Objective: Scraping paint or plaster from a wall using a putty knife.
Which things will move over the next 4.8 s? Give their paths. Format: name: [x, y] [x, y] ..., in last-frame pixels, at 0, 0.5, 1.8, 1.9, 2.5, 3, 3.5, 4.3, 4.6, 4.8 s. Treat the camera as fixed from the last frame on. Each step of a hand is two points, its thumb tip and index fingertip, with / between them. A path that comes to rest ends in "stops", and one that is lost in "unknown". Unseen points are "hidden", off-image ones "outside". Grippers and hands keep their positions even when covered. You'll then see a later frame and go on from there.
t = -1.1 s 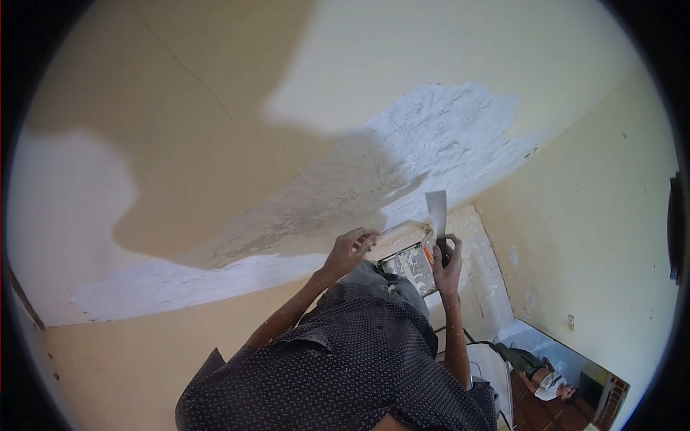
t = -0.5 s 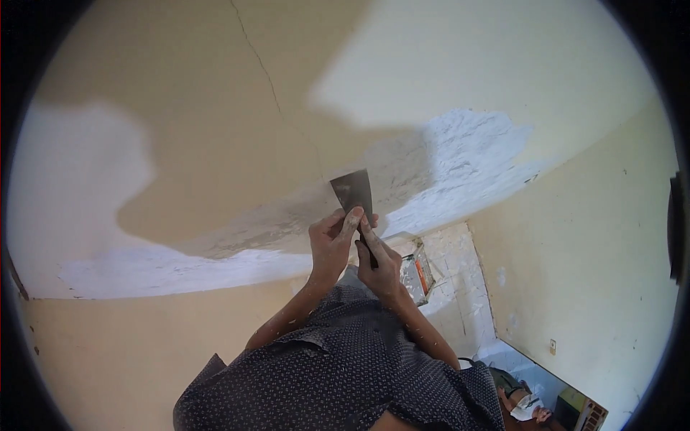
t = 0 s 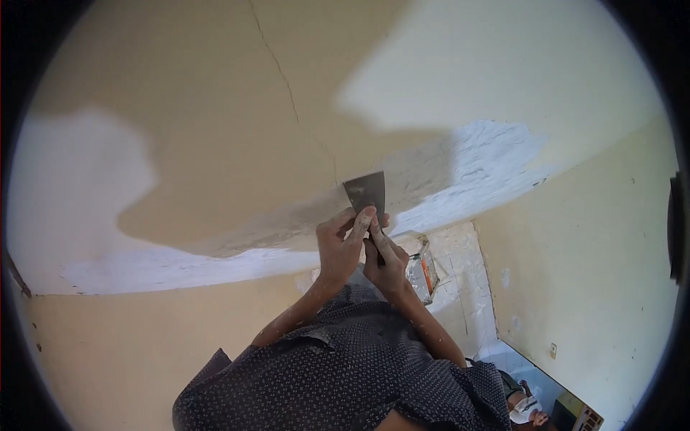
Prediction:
metal putty knife with black handle: [372, 214] [374, 202] [378, 216] [374, 214] [365, 214] [371, 213] [357, 205] [356, 180] [363, 207] [365, 206]
left hand: [369, 207]/[373, 208] [370, 196]/[377, 198] [365, 211]/[367, 213] [364, 209]/[367, 212] [360, 201]/[366, 203] [365, 215]/[372, 214] [351, 206]/[355, 212] [360, 193]/[370, 191] [361, 206]/[369, 209] [361, 200]/[370, 200]
right hand: [368, 238]/[369, 214] [365, 230]/[372, 201] [377, 249]/[369, 262] [377, 247]/[370, 262] [369, 231]/[362, 254] [378, 239]/[369, 258] [366, 234]/[357, 256] [376, 216]/[363, 245] [373, 229]/[365, 260] [373, 228]/[367, 255]

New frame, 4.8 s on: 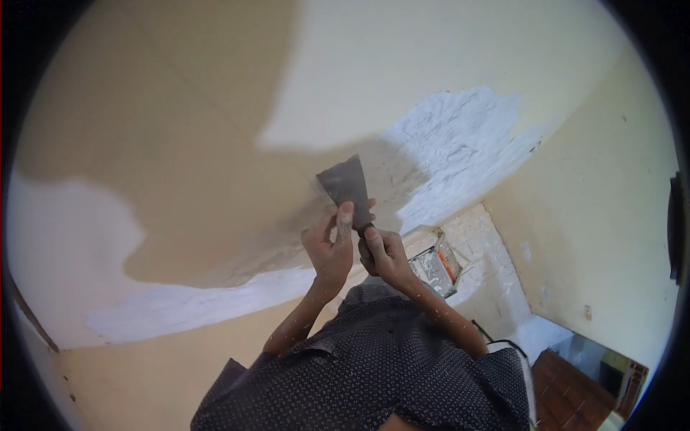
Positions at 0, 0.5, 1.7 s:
metal putty knife with black handle: [357, 208] [353, 207] [403, 210]
left hand: [349, 203]/[359, 202] [345, 192]/[357, 189] [399, 227]/[402, 217]
right hand: [370, 227]/[371, 255] [368, 229]/[370, 255] [405, 225]/[387, 248]

